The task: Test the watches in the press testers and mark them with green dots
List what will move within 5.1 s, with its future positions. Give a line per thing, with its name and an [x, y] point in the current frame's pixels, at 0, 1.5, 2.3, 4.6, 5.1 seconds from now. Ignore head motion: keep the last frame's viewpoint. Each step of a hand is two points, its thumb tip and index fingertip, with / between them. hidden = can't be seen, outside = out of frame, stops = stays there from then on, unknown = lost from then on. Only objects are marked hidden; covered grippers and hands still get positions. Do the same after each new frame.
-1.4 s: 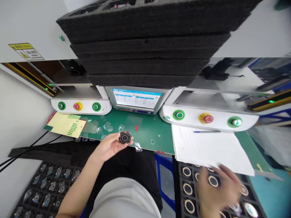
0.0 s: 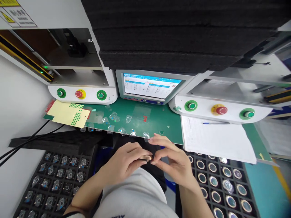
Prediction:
rose-gold round watch body: [146, 158] [124, 138] [138, 144] hidden hidden
left hand: [145, 160]/[152, 158] [127, 135]/[128, 136] [138, 144]/[141, 142] [131, 167]/[135, 167] [82, 156]/[79, 155]
right hand: [151, 159]/[152, 162] [146, 141]/[148, 151] [137, 148]/[140, 161] unknown

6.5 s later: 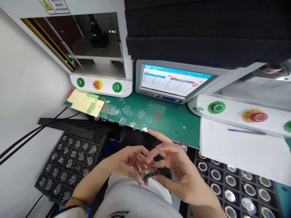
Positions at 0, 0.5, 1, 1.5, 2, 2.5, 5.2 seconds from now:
rose-gold round watch body: [148, 174] [151, 158] [152, 159] [154, 158] [152, 165] [143, 149] [149, 119]
left hand: [143, 183]/[149, 163] [155, 177]/[152, 146] [158, 172]/[155, 149] [159, 172]/[159, 148] [155, 185]/[158, 151] [144, 143]/[149, 148] [85, 139]/[83, 138]
right hand: [156, 174]/[158, 150] [169, 164]/[182, 155] [169, 164]/[181, 150] [165, 162]/[178, 146] [157, 169]/[155, 132] [165, 152]/[166, 141] unknown

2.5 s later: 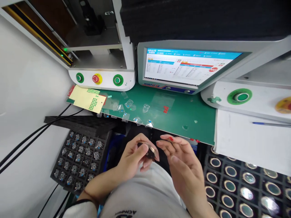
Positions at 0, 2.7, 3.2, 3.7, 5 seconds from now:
rose-gold round watch body: [147, 150] [153, 112] stops
rose-gold round watch body: hidden hidden [86, 134] [77, 142] [172, 167]
left hand: [146, 145]/[153, 150] [90, 135]/[88, 134] [91, 135]/[88, 133] [82, 140]/[77, 140] [168, 192]/[172, 152]

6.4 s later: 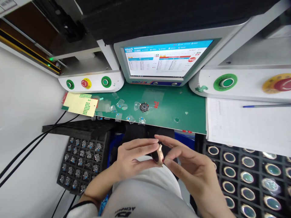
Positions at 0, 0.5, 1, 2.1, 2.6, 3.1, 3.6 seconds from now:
rose-gold round watch body: [157, 154] [147, 142] [132, 152] [140, 169] [148, 157] [174, 140] [195, 119]
left hand: [161, 165]/[162, 145] [143, 144]/[154, 136] [138, 145]/[144, 149] [154, 170]/[163, 166] [151, 149]/[156, 157] [161, 128]/[170, 146] [146, 109]/[148, 102]
right hand: [163, 158]/[166, 163] [176, 151]/[166, 137] [162, 153]/[162, 147] [155, 159]/[147, 162] [160, 158]/[157, 142] [165, 152]/[174, 134] [184, 128]/[191, 118]

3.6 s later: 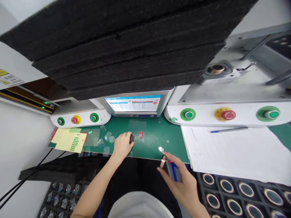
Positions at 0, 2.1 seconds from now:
rose-gold round watch body: [216, 69] [191, 118]
rose-gold round watch body: [163, 162] [148, 137]
left hand: [133, 142]/[133, 135] [158, 175]/[165, 184]
right hand: [163, 166]/[166, 156] [205, 122]/[192, 107]

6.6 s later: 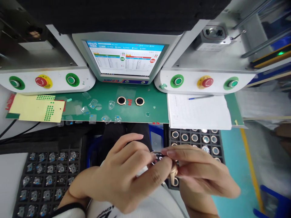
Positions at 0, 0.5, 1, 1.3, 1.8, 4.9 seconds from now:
rose-gold round watch body: [166, 165] [162, 165] [156, 159] [124, 136] [121, 136] [104, 129]
left hand: [158, 166]/[170, 162] [161, 166]/[163, 159] [154, 162]/[160, 156] [122, 137]/[128, 133] [119, 136]/[124, 132] [114, 129]/[109, 121]

